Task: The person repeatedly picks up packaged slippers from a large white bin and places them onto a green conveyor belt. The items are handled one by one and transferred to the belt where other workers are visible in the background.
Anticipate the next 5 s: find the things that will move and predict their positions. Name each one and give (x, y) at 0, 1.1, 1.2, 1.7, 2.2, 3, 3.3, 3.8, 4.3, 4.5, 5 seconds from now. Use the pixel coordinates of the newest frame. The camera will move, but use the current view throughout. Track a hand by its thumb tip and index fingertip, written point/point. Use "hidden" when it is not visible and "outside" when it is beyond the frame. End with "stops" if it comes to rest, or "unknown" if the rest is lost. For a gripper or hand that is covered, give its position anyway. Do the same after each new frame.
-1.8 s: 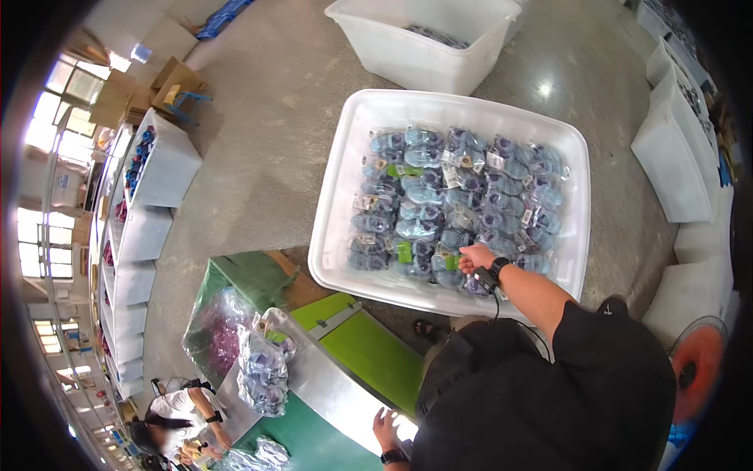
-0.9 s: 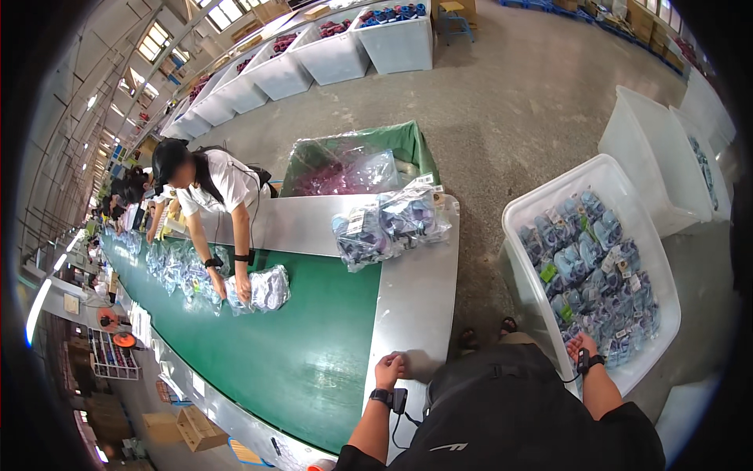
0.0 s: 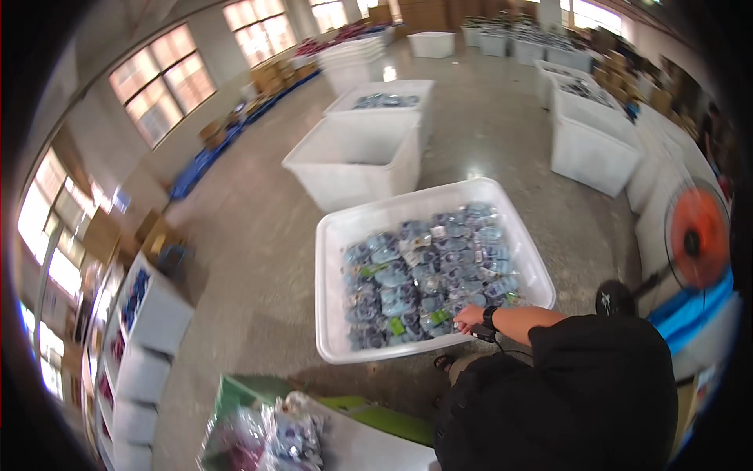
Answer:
bagged pair of blue slippers: outside outside outside outside outside outside outside outside outside outside (382, 404)
left hand: (382, 440)/(399, 442) (386, 388)/(402, 396) (385, 389)/(401, 397) (381, 394)/(397, 401) outside outside outside outside outside outside (397, 432)/(399, 427)
right hand: (453, 320)/(457, 325) (481, 316)/(485, 324) (482, 317)/(487, 324) (488, 318)/(494, 327) (494, 313)/(498, 319) (448, 302)/(451, 305) (449, 298)/(452, 302) (448, 300)/(453, 302) (434, 315)/(436, 316) (410, 348)/(413, 350) (398, 408)/(392, 406)

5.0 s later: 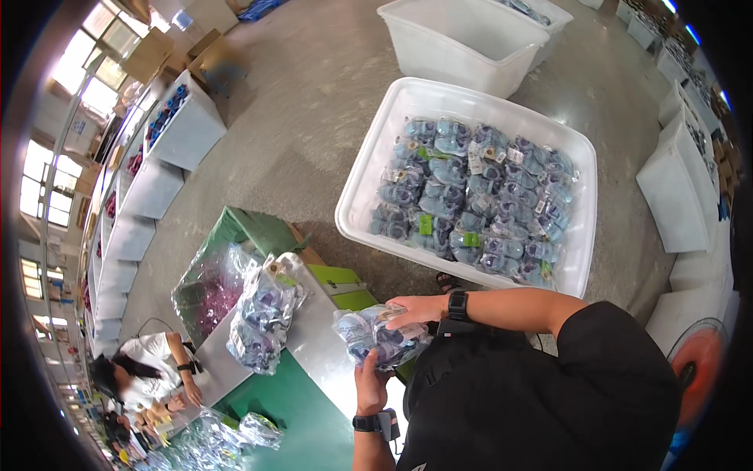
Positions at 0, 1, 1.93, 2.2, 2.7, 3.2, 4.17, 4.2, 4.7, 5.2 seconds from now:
bagged pair of blue slippers: (379, 334) (500, 158) hidden hidden hidden hidden hidden hidden (484, 165) (484, 165)
bagged pair of blue slippers: (261, 431) (261, 431) (261, 431) (261, 431) (275, 418) (284, 403) (342, 362) (346, 358) (397, 307) (472, 204)
left hand: (374, 352)/(378, 345) (386, 373)/(377, 369) (370, 396)/(363, 395) (327, 407)/(319, 409) (277, 429)/(273, 436) (305, 407)/(301, 415) (346, 392)/(329, 373) (348, 390)/(331, 369) (376, 332)/(373, 316) (369, 363)/(367, 359)
right hand: (388, 327)/(382, 318) (503, 175)/(497, 189) (495, 225)/(494, 234) (504, 231)/(506, 241) (501, 233)/(502, 233) (491, 250)/(491, 246) (391, 307)/(388, 299) (387, 311)/(385, 304) (407, 291)/(402, 290) (489, 214)/(481, 220)

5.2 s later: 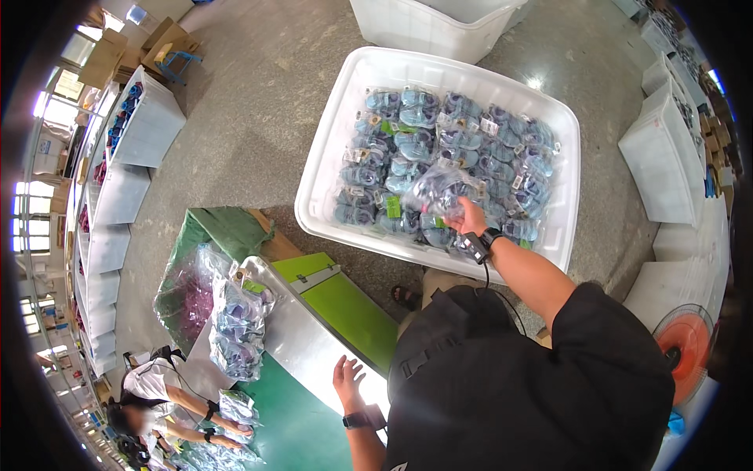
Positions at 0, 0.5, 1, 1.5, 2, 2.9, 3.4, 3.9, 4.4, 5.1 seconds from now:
bagged pair of blue slippers: (238, 407) (238, 407) (238, 407) (238, 407) (244, 398) (291, 391) (310, 380) (357, 321) (430, 223) (435, 220)
left hand: (347, 363)/(345, 357) (353, 374)/(353, 369) (354, 380)/(354, 374) (299, 392)/(298, 390) (255, 407)/(254, 412) (307, 407)/(298, 407) (314, 396)/(304, 393) (349, 336)/(326, 318) (364, 325)/(355, 315) (370, 385)/(365, 382)
right hand: (462, 197)/(453, 203) (447, 232)/(448, 236) (469, 227)/(471, 232) (463, 217)/(465, 219) (470, 237)/(474, 237) (433, 252)/(437, 251) (401, 262)/(404, 264) (368, 313)/(369, 289) (443, 230)/(445, 236) (420, 229)/(415, 218)

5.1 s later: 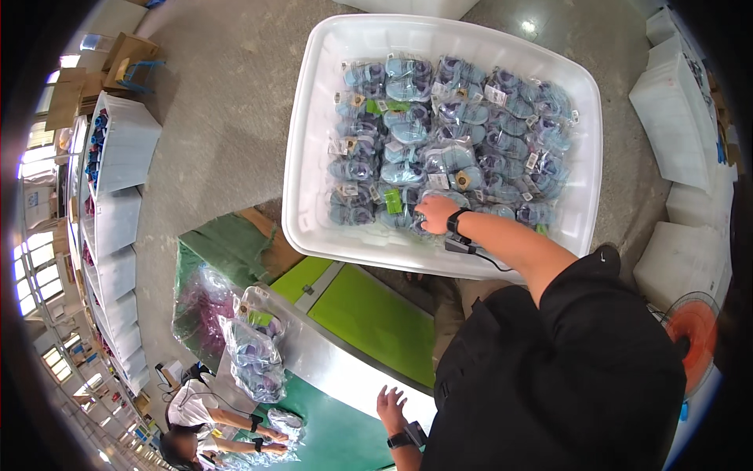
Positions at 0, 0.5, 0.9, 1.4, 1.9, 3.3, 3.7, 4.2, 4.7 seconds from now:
bagged pair of blue slippers: (285, 419) (285, 419) (285, 419) (285, 419) (285, 419) (285, 419) (303, 385) (326, 384) (347, 381)
left hand: (391, 391)/(386, 386) (411, 400)/(406, 396) (400, 397)/(395, 392) (407, 402)/(401, 397) (419, 403)/(414, 398) (313, 409)/(309, 412) (302, 406)/(310, 406) (336, 398)/(325, 402) (349, 413)/(349, 405)
right hand: (425, 224)/(419, 211) (436, 208)/(427, 194) (474, 197)/(460, 177) (441, 236)/(422, 229) (434, 235)/(426, 225) (476, 247)/(474, 240) (493, 265)/(492, 256) (478, 269)/(476, 259) (443, 275)/(442, 264)

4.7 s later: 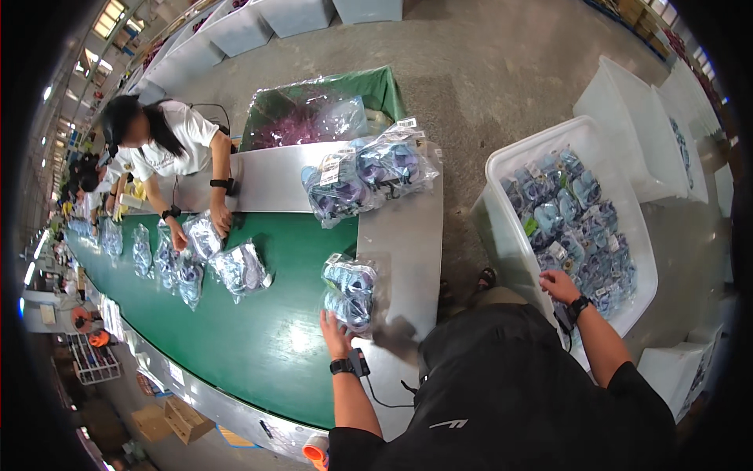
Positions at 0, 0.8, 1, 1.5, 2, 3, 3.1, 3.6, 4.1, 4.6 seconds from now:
bagged pair of blue slippers: (349, 292) (503, 255) (517, 250) (565, 217) (574, 203) hidden hidden hidden hidden hidden
bagged pair of blue slippers: (240, 270) (240, 270) (240, 270) (240, 270) (240, 270) (240, 270) (240, 270) (240, 270) (290, 267) (313, 260)
left hand: (332, 314)/(325, 311) (463, 284)/(446, 251) (482, 274)/(466, 247) (443, 285)/(432, 275) (398, 321)/(389, 310) (392, 340)/(385, 335) (397, 337)/(388, 332) (342, 318)/(333, 315) (279, 280)/(261, 284) (310, 281)/(294, 290)
right hand: (542, 282)/(542, 279) (487, 276)/(477, 261) (499, 265)/(491, 253) (558, 228)/(550, 237) (572, 217)/(563, 223) (550, 223)/(543, 230) (552, 230)/(546, 236) (562, 263)/(559, 268) (576, 266)/(575, 269) (559, 265)/(557, 267)

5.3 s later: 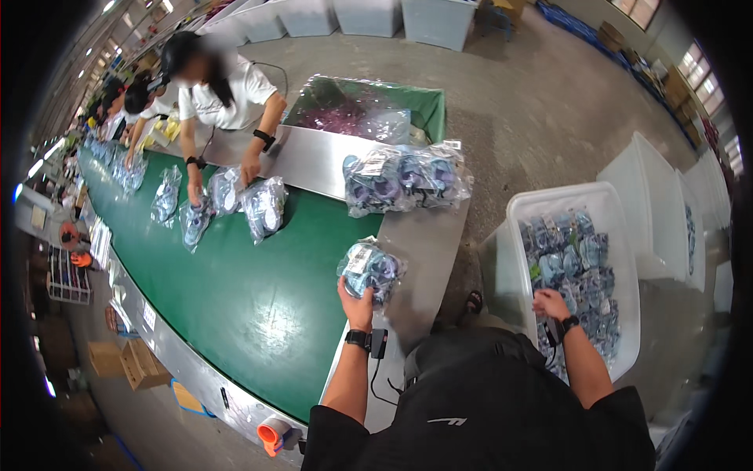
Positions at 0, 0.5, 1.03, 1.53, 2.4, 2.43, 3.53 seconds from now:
bagged pair of blue slippers: (369, 270) (476, 285) (528, 283) (608, 254) hidden hidden hidden
bagged pair of blue slippers: (265, 207) (265, 207) (265, 207) (265, 207) (265, 207) (265, 207) (299, 218)
left hand: (370, 289)/(345, 277) (434, 296)/(424, 268) (452, 288)/(444, 274) (400, 304)/(392, 297) (380, 318)/(373, 312) (377, 316)/(370, 311) (302, 234)/(286, 240)
right hand: (537, 294)/(535, 296) (487, 275)/(481, 279) (517, 272)/(511, 283) (591, 267)/(579, 271) (557, 302)/(551, 307) (557, 304)/(551, 309) (563, 326)/(565, 323)

